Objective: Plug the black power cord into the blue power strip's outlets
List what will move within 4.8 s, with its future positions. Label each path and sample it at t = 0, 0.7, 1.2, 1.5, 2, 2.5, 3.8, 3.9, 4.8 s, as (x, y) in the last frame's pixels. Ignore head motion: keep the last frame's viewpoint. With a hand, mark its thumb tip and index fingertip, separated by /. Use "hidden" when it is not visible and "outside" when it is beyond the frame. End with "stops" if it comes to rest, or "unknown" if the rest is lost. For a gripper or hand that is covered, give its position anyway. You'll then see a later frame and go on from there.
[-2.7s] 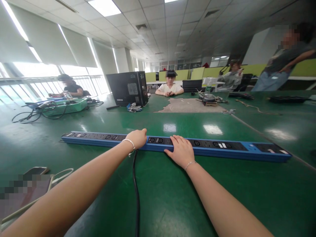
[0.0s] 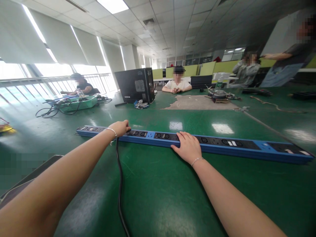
black power cord: (121, 181) (121, 181) (122, 177) (122, 177) (123, 180) (123, 178) (123, 175) (125, 175) (140, 172)
left hand: (130, 128)/(127, 127) (131, 130)/(129, 129) (131, 130)/(128, 130) (131, 130)/(128, 130) (131, 129)/(128, 130) (131, 128)/(128, 130) (130, 128)/(128, 129) (128, 124)/(125, 125) (151, 129)/(148, 131)

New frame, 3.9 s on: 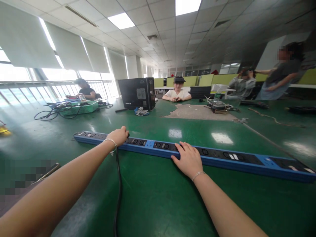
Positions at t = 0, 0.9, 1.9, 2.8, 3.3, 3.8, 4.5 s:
black power cord: (120, 186) (136, 184) (138, 189) (151, 186) (160, 188) (162, 192) (165, 198)
left hand: (127, 131)/(124, 132) (150, 137)/(147, 139) (151, 140)/(150, 140) (167, 131)/(164, 134) (175, 139)/(172, 140) unknown
right hand: (173, 154)/(176, 144) (173, 154)/(175, 144) (175, 154)/(179, 142) (184, 160)/(186, 145) stops

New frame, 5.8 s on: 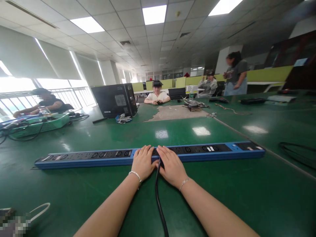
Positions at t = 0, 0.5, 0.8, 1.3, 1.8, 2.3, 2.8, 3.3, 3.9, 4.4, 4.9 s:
black power cord: (157, 196) (160, 194) (158, 193) (159, 194) (159, 194) (205, 192) (218, 196) (213, 194) (213, 195) (212, 192) (250, 203)
right hand: (160, 163)/(156, 150) (160, 154)/(155, 148) (159, 154)/(155, 148) (159, 150)/(161, 145) (158, 149)/(159, 145) (194, 140)/(195, 137) (197, 144)/(197, 142) (196, 148)/(196, 143) (197, 148)/(198, 143) (197, 148)/(197, 143) (228, 142)/(229, 143)

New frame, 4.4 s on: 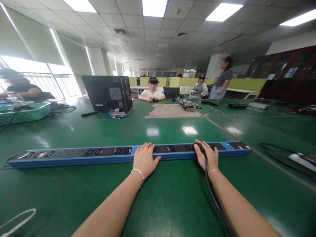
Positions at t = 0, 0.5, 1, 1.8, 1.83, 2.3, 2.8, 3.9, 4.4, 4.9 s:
black power cord: (208, 186) (240, 194) (242, 193) (238, 186) (238, 186) (237, 185) hidden (254, 194) (255, 197) (254, 197)
right hand: (196, 146)/(195, 141) (224, 142)/(224, 142) (224, 143)/(223, 142) unknown

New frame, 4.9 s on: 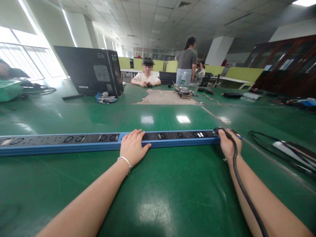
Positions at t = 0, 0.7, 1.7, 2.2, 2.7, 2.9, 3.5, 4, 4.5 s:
black power cord: (237, 179) (236, 179) (237, 176) (242, 176) (215, 173) (214, 176) (207, 179) (208, 181) (205, 178)

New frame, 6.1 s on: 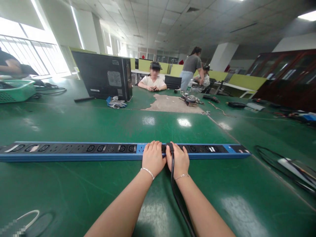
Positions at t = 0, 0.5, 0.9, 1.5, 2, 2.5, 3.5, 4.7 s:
black power cord: (173, 186) (171, 187) (169, 186) (168, 186) (168, 185) (168, 185) (168, 186) (128, 195)
left hand: (165, 152)/(162, 144) (165, 153)/(162, 143) (167, 155)/(172, 145) (168, 151)/(173, 145) (169, 151)/(174, 145) (171, 151)/(174, 144) (166, 150)/(171, 144) (135, 150)/(134, 143)
right hand: (168, 147)/(169, 143) (168, 150)/(169, 143) (173, 154)/(169, 144) (172, 156)/(169, 147) stops

